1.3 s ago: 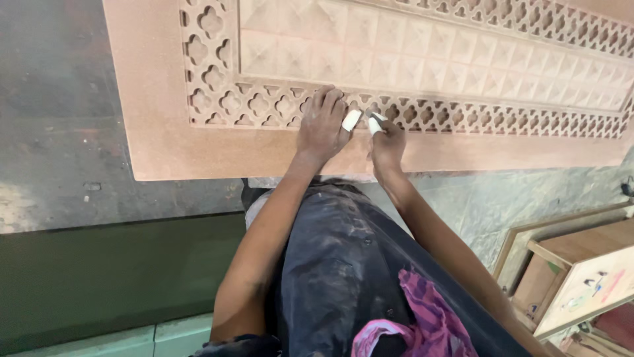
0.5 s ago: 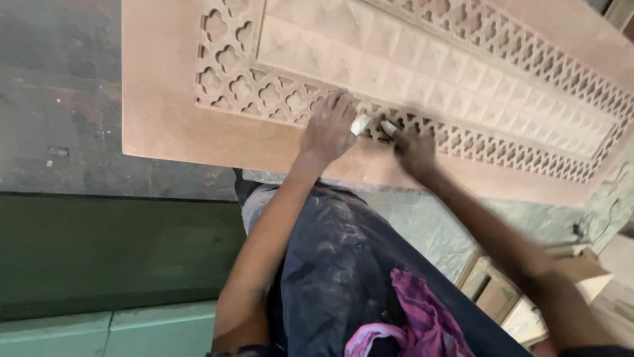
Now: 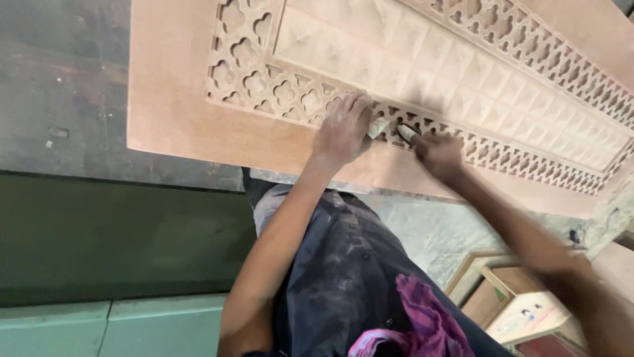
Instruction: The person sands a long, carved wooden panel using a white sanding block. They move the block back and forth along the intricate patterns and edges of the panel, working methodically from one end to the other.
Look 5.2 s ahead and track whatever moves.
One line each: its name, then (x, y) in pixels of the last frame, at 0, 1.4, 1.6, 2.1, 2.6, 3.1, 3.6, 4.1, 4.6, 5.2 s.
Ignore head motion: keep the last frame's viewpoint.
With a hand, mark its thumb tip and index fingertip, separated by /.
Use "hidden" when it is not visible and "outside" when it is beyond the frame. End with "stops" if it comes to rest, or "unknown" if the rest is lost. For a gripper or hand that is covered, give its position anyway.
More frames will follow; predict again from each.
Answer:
small gray piece of sandpaper: (404, 132) (395, 135) (396, 131) (398, 133) (401, 135) (383, 142) (382, 143) (401, 140) (382, 141) (385, 140)
left hand: (372, 126)/(373, 106) (378, 126)/(376, 113) (381, 123)/(376, 112) (378, 122)/(377, 108) (375, 129)/(375, 114) (379, 128)/(376, 115) (378, 128)/(375, 116) (379, 128)/(375, 115) (385, 126)/(376, 116) (389, 125)/(379, 115)
right hand: (435, 124)/(429, 114) (402, 150)/(397, 134) (402, 142)/(397, 125) (396, 138)/(395, 134) (399, 140)/(397, 131) (390, 161)/(384, 137) (383, 160)/(382, 139) (395, 148)/(389, 143) (393, 154)/(389, 141) (393, 156)/(385, 141)

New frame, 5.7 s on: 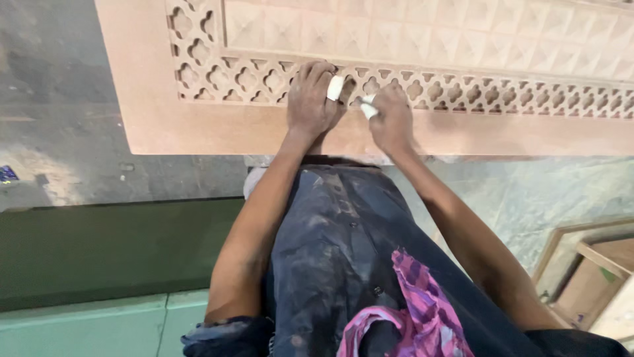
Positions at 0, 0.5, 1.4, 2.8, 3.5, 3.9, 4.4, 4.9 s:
small gray piece of sandpaper: (364, 101) (373, 104) (380, 117) (365, 103) (348, 89) (382, 97) (329, 102) (332, 106)
left hand: (338, 86)/(332, 76) (336, 86)/(334, 77) (332, 101)/(329, 84) (305, 114)/(308, 91) (301, 114)/(306, 92) (299, 113)/(302, 91) (273, 127)/(273, 109) (279, 117)/(278, 102)
right hand: (376, 114)/(367, 104) (380, 115)/(378, 108) (382, 128)/(377, 118) (359, 111)/(359, 109) (349, 107)/(347, 92) (385, 110)/(377, 94) (340, 114)/(334, 104) (334, 112)/(328, 108)

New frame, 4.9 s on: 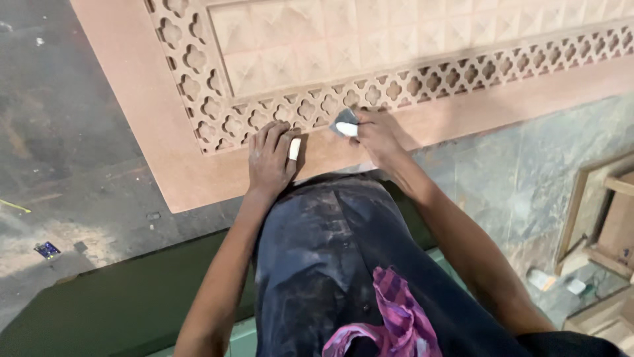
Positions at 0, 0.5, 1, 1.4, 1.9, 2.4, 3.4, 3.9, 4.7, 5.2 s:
small gray piece of sandpaper: (344, 121) (320, 123) (324, 124) (322, 121) (295, 162) (288, 133) (285, 140) (300, 139) (308, 131) (311, 131)
left hand: (299, 145)/(296, 132) (298, 145)/(293, 133) (299, 146)/(292, 133) (297, 154)/(292, 136) (275, 177)/(266, 154) (290, 145)/(288, 133) (284, 150)/(283, 133) (294, 150)/(295, 133) (303, 144)/(302, 123) (306, 145)/(305, 124)
right hand: (347, 127)/(340, 123) (327, 135)/(324, 126) (333, 134)/(331, 128) (331, 133)/(325, 126) (293, 169)/(288, 161) (349, 138)/(345, 116) (349, 126)/(353, 116) (347, 129)/(355, 113) (343, 128)/(355, 111) (342, 133)/(354, 114)

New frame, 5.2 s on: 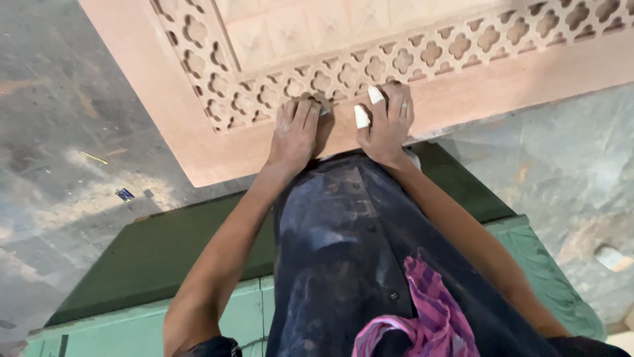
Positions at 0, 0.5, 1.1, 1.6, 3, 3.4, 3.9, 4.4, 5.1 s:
small gray piece of sandpaper: (325, 109) (344, 98) (358, 96) (370, 93) (363, 96) (395, 76) (395, 81) (396, 80) (420, 76)
left hand: (320, 123)/(318, 101) (349, 113)/(343, 95) (350, 115)/(347, 95) (362, 112)/(364, 91) (350, 118)/(358, 92) (382, 98)/(391, 79) (385, 97)/(392, 79) (386, 99)/(393, 80) (411, 95)/(418, 75)
right hand: (361, 109)/(375, 87) (363, 105)/(375, 86) (363, 109)/(373, 91) (438, 82)/(443, 67) (463, 77)/(477, 62) (460, 75)/(475, 57) stops

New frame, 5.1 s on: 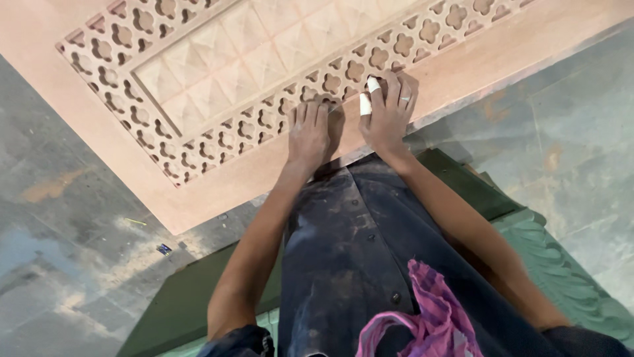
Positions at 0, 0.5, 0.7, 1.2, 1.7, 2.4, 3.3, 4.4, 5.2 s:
small gray piece of sandpaper: (332, 104) (342, 103) (347, 102) (360, 90) hidden hidden (405, 65) hidden (361, 87)
left hand: (330, 121)/(328, 104) (329, 129)/(322, 107) (351, 121)/(339, 103) (352, 113)/(349, 92) (343, 115)/(344, 94) (373, 105)/(376, 72) (401, 89)/(404, 68) (393, 100)/(401, 75) (359, 101)/(364, 93)
right hand: (365, 96)/(372, 76) (362, 101)/(371, 80) (381, 101)/(383, 71) (404, 81)/(414, 57) (403, 81)/(414, 57) (406, 84)/(414, 59) (429, 79)/(435, 53) (428, 72)/(436, 47) (368, 94)/(359, 88)

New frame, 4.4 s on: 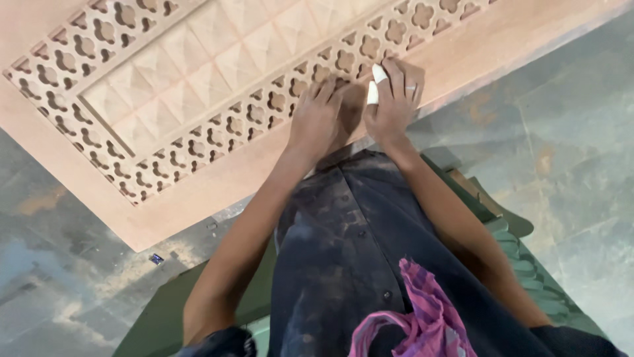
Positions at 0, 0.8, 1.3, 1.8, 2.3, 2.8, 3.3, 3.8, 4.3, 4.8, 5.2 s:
small gray piece of sandpaper: hidden (306, 104) (289, 144) (279, 97) (296, 89) (295, 92) (282, 97) (292, 89) (296, 93) (298, 95) (301, 96)
left hand: (337, 117)/(342, 92) (307, 117)/(313, 109) (288, 151)/(295, 134) (242, 139)/(222, 123) (253, 141)/(230, 122) (249, 141)/(222, 122) (254, 140)/(225, 119) (250, 141)/(223, 124) (249, 140)/(222, 122) (252, 139)/(225, 123) (256, 141)/(228, 124)
right hand: (373, 88)/(377, 63) (311, 111)/(301, 105) (297, 150)/(287, 141) (290, 101)/(272, 98) (309, 100)/(302, 97) (296, 98)/(289, 91) (290, 99)/(280, 97) (311, 102)/(291, 97) (310, 101)/(298, 99) (295, 113)/(290, 108) (317, 109)/(314, 110)

